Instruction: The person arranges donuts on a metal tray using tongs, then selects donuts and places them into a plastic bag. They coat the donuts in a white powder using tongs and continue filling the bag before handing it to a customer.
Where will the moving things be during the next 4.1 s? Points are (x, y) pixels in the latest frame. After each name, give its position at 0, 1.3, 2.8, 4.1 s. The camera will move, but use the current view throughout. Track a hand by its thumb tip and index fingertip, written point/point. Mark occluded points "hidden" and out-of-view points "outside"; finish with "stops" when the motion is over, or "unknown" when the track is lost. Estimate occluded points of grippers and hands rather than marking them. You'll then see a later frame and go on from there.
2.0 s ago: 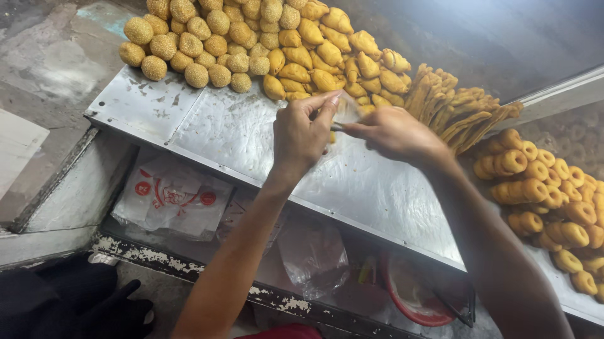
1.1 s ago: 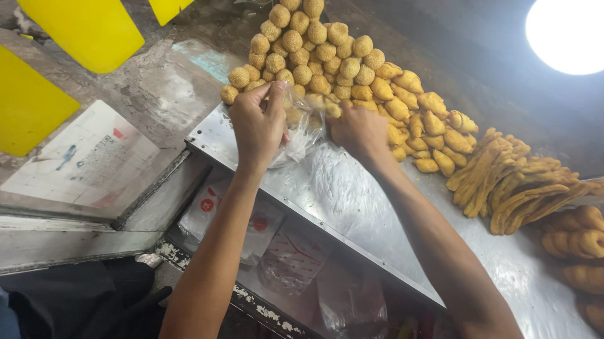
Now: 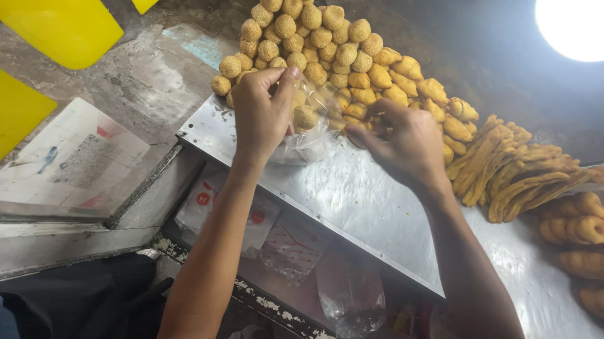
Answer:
clear plastic bag: (307, 127) (319, 121) (340, 156) hidden
metal tongs: (370, 122) (385, 87) (382, 140) outside
left hand: (300, 70)/(305, 90) (320, 78)/(317, 77) (355, 97)/(357, 97) unknown
right hand: (350, 130)/(367, 121) (360, 110)/(386, 97) (390, 142)/(398, 132) outside

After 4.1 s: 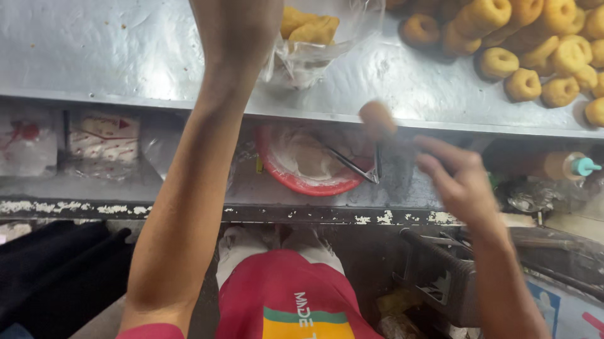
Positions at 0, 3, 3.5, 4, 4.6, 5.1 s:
clear plastic bag: hidden hidden hidden (282, 12) (292, 25) (298, 5)
metal tongs: (404, 143) hidden hidden hidden outside (407, 32)
golden ring donut: (377, 118) hidden (333, 174) stops
powder-coated ring donut: hidden hidden hidden hidden outside (300, 29)
right hand: (416, 154)/(412, 136) (335, 136)/(340, 134) (325, 126)/(342, 120) (315, 124)/(318, 121) outside (410, 36)/(417, 33)

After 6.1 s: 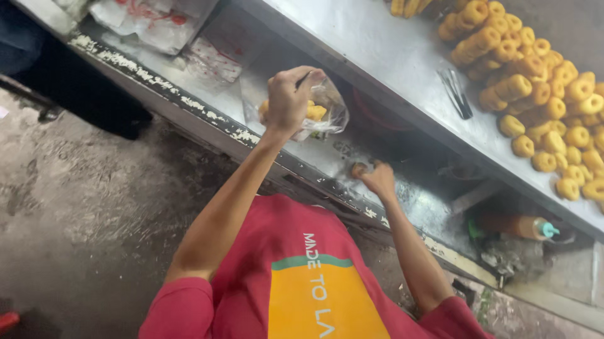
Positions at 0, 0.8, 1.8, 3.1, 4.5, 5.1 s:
clear plastic bag: (316, 108) (311, 144) (283, 134) (290, 142) (294, 136) (304, 138)
red bowl of white powder: (379, 111) (358, 117) stops
green stapler: (313, 125) (313, 125) (313, 125) (313, 125) (313, 125) (325, 147)
left hand: (319, 72)/(320, 70) (310, 121)/(312, 121) (279, 126)/(285, 124) (295, 129)/(296, 113) (285, 129)/(284, 125) (298, 134)/(301, 129)
right hand: (359, 168)/(371, 154) (370, 133)/(382, 139) (307, 122)/(314, 120) (300, 136)/(299, 130) (349, 157)/(352, 155) (319, 147)/(319, 146)

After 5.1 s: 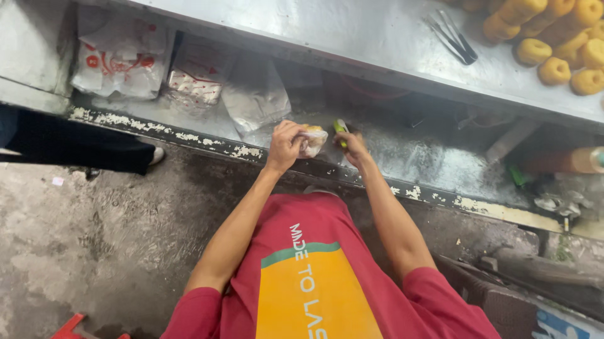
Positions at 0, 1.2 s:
clear plastic bag: (311, 140) (327, 152)
left hand: (303, 139)/(305, 133) (330, 144)/(332, 136)

